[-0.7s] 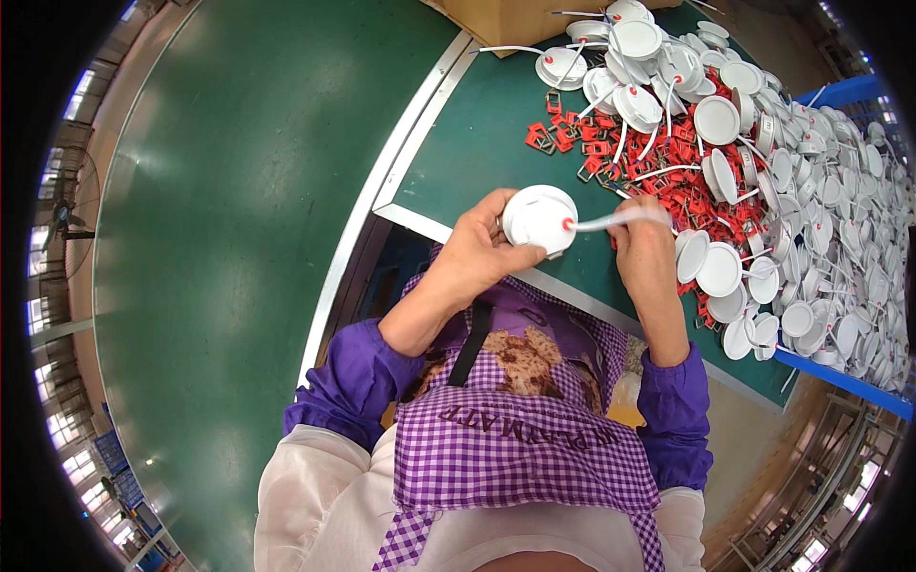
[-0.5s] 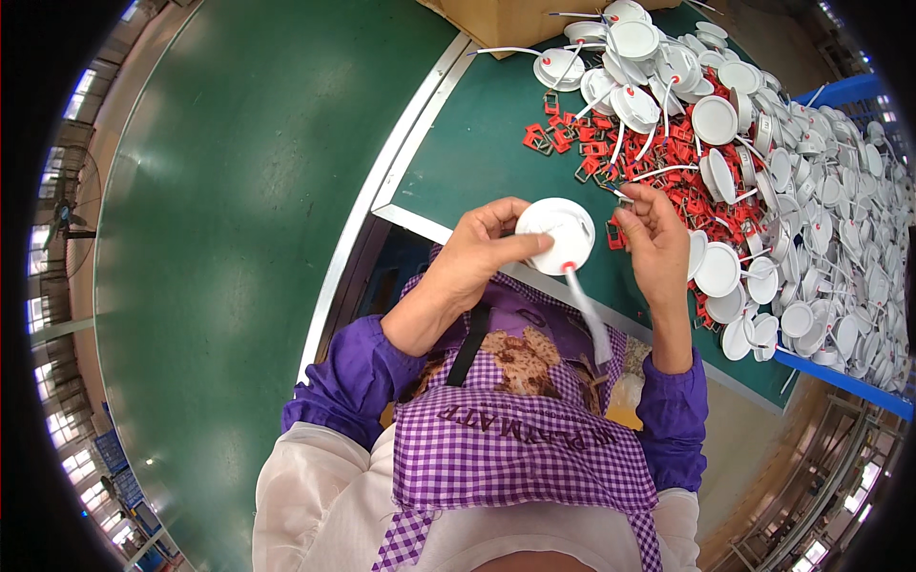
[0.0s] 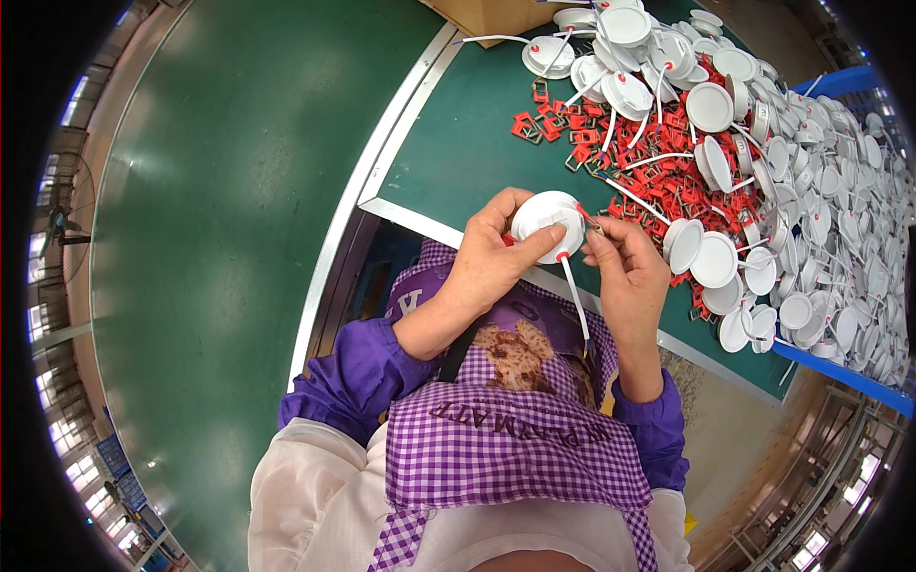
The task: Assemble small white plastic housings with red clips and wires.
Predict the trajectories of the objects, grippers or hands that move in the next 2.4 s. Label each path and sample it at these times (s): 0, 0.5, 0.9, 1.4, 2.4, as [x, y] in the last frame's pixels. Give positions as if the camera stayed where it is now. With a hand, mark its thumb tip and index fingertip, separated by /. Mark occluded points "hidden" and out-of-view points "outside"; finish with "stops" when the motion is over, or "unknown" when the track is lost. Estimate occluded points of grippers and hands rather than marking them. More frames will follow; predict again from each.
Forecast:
white round housing with wire: [548, 226] [554, 222] [549, 239] [523, 216] hidden
red spring clip: [585, 219] [590, 219] [587, 230] [558, 194] hidden
white round housing with wire: [548, 56] [548, 56] [548, 56] [548, 56] [507, 82]
left hand: [562, 230]/[551, 211] [568, 239]/[561, 213] [558, 259]/[556, 223] [531, 218]/[528, 199] [472, 73]/[467, 59]
right hand: [594, 234]/[594, 222] [597, 240]/[598, 230] [579, 253]/[598, 210] [579, 214]/[585, 180] [572, 202]/[577, 194]

